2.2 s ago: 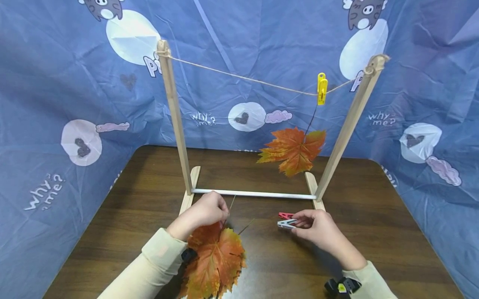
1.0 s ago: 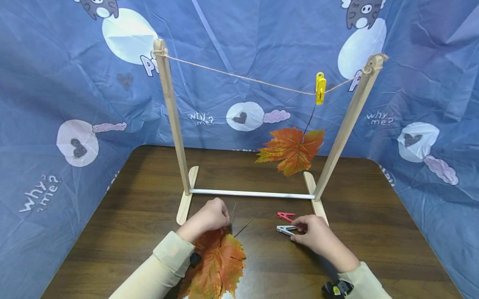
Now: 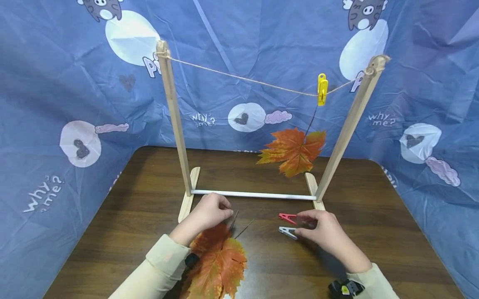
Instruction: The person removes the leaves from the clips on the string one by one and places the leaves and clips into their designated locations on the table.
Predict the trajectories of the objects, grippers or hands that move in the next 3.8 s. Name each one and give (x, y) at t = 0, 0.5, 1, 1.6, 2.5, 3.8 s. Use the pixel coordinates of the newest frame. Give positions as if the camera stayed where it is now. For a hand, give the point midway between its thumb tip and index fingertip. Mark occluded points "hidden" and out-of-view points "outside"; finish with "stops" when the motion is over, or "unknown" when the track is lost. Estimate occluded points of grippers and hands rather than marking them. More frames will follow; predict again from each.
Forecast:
left hand: (230, 208) (237, 200) (247, 195) (258, 181) (275, 149) (294, 120)
right hand: (291, 220) (292, 208) (296, 200) (305, 179) (321, 127) (321, 84)

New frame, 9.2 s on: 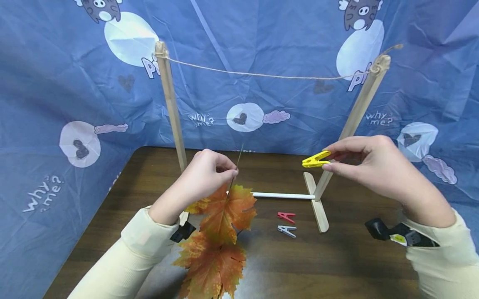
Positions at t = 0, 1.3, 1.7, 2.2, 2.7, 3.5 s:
yellow clothespin: (317, 159) (299, 198) (297, 206) (290, 219) (285, 230) (284, 241)
orange-yellow maple leaf: (225, 212) (213, 235) (209, 246) (209, 253) (209, 258) (212, 262)
left hand: (235, 173) (225, 191) (223, 197) (219, 204) (217, 211) (216, 217)
right hand: (317, 161) (299, 197) (294, 204) (291, 218) (285, 227) (286, 238)

